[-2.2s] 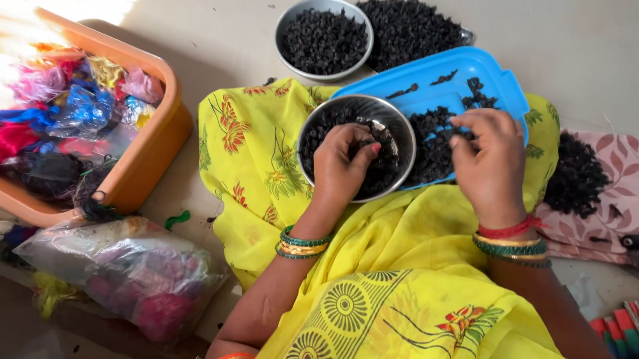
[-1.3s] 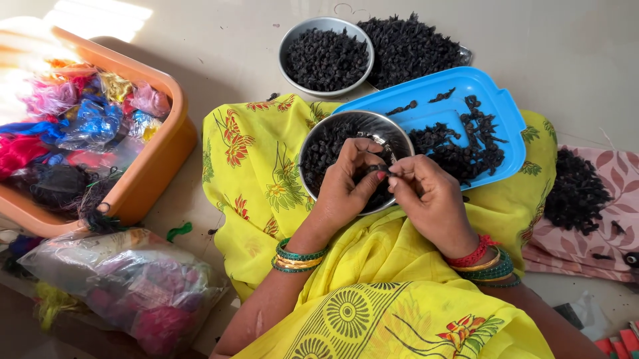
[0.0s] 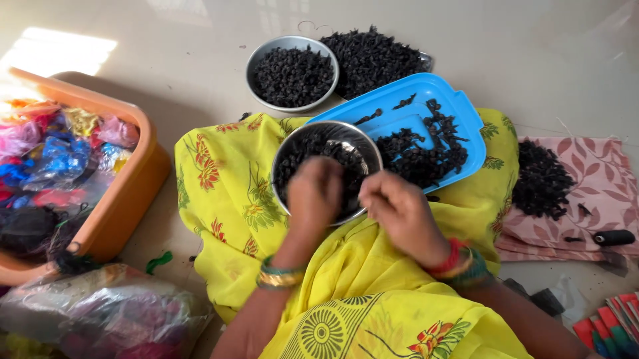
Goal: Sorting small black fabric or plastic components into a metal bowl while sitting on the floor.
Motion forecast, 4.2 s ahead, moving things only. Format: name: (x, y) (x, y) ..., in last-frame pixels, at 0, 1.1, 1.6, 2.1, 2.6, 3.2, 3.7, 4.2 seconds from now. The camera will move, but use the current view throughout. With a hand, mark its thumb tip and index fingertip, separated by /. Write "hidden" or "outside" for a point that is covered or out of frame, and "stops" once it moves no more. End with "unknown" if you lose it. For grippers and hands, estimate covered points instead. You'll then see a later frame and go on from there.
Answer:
left hand: (334, 171)/(332, 168) (348, 199)/(346, 169) (318, 177)/(313, 164) (350, 191)/(340, 175) (322, 178)/(315, 154) (345, 191)/(335, 147) (345, 191)/(344, 185) (347, 199)/(346, 194)
right hand: (366, 199)/(366, 196) (351, 203)/(354, 197) (354, 204)/(362, 204) (356, 196)/(366, 200) (403, 174)/(404, 155) (349, 200)/(346, 189) (356, 192)/(356, 183) (346, 204)/(356, 192)

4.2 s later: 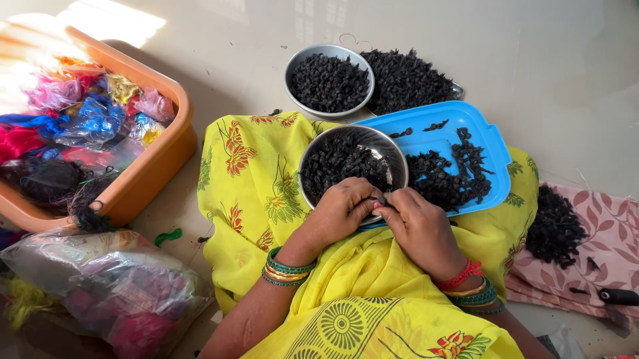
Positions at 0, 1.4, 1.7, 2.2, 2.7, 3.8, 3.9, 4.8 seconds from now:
left hand: (378, 206)/(378, 201) (375, 191)/(365, 143) (382, 199)/(379, 173) (386, 200)/(383, 192) (340, 161)/(343, 159) (372, 185)/(372, 181) (367, 178)/(367, 175) (372, 190)/(373, 171)
right hand: (378, 211)/(390, 200) (386, 200)/(381, 176) (392, 197)/(394, 194) (391, 200)/(396, 192) (374, 222)/(375, 218) (381, 200)/(383, 202) (384, 204)/(383, 207) (379, 201)/(378, 187)

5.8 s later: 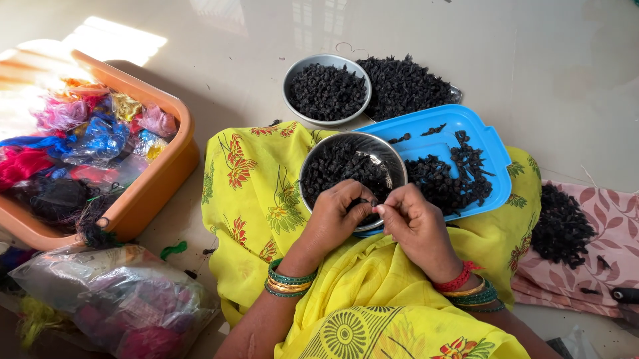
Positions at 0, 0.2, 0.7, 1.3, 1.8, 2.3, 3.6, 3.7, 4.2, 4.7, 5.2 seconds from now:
left hand: (373, 207)/(369, 203) (376, 212)/(374, 207) (374, 206)/(373, 204) (360, 185)/(368, 170) (373, 201)/(370, 169) (372, 197)/(372, 192) (380, 211)/(376, 192) (377, 209)/(375, 200) (362, 190)/(360, 186) (358, 185)/(362, 183) (377, 208)/(377, 201)
right hand: (380, 213)/(385, 207) (374, 215)/(384, 207) (379, 210)/(390, 216) (439, 181)/(444, 171) (382, 205)/(378, 189) (380, 204)/(385, 197) (386, 211)/(384, 200) (383, 212)/(388, 203) (373, 214)/(382, 209) (388, 208)/(397, 206) (385, 212)/(392, 208)

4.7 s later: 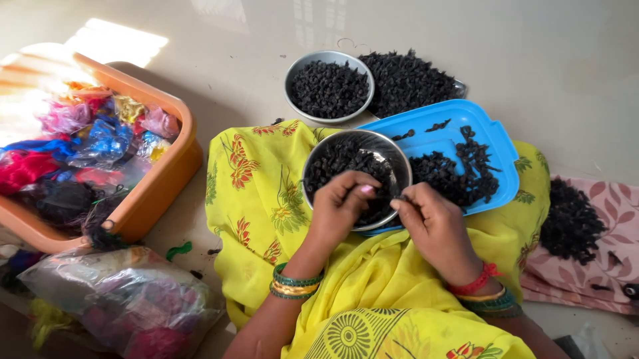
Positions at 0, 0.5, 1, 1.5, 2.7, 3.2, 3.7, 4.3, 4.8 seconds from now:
left hand: (363, 181)/(367, 179) (383, 204)/(383, 196) (336, 174)/(336, 168) (385, 200)/(384, 197) (381, 197)/(385, 194) (372, 192)/(377, 187) (368, 185)/(367, 169) (360, 172)/(359, 172) (391, 203)/(390, 193)
right hand: (395, 204)/(404, 201) (391, 208)/(399, 204) (409, 218)/(411, 223) (391, 209)/(388, 187) (386, 209)/(392, 206) (398, 216)/(411, 216) (438, 179)/(446, 165) (384, 210)/(389, 193) (399, 200)/(396, 195)

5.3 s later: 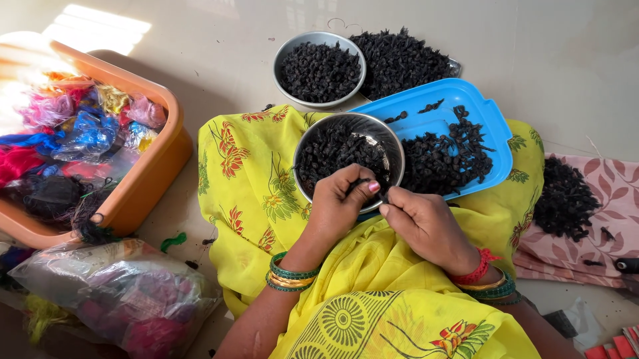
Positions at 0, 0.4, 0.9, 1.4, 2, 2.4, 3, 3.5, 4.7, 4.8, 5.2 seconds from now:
small black fabric piece: hidden hidden (371, 181) (384, 192) hidden hidden hidden hidden hidden hidden hidden
small black fabric piece: hidden hidden hidden hidden hidden (385, 184) (384, 189) (301, 156) hidden hidden hidden
left hand: (377, 188)/(374, 187) (340, 162)/(338, 161) (370, 183)/(377, 168) (379, 192)/(379, 186) (348, 165)/(349, 164) (374, 181)/(379, 171) (385, 198)/(384, 185) (324, 154)/(321, 151) (389, 203)/(389, 196) (387, 196)/(386, 190) (361, 177)/(363, 170)
right hand: (384, 208)/(401, 213) (419, 224)/(421, 219) (387, 202)/(390, 176) (387, 202)/(392, 195) (422, 183)/(425, 164) (398, 191)/(391, 161) (395, 199)/(396, 191) (411, 210)/(410, 213) (397, 206)/(398, 192) (398, 208)/(401, 195) (430, 174)/(439, 161)

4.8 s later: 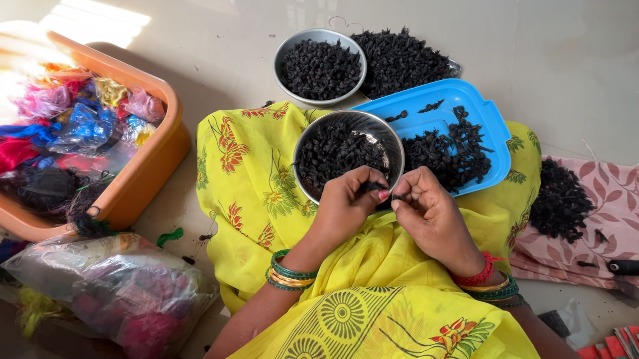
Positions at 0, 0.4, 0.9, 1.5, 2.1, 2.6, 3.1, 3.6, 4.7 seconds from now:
left hand: (385, 194)/(384, 188) (359, 175)/(362, 168) (380, 198)/(380, 193) (336, 164)/(340, 158) (379, 198)/(383, 188) (374, 186)/(375, 179) (327, 164)/(325, 158) (390, 215)/(381, 212) (378, 202)/(397, 190)
right hand: (396, 206)/(399, 194) (429, 172)/(438, 159) (380, 209)/(386, 201) (435, 190)/(439, 195) (383, 210)/(393, 199) (392, 206)/(402, 206) (423, 184)/(428, 182) (381, 227)/(401, 217) (406, 197)/(394, 210)

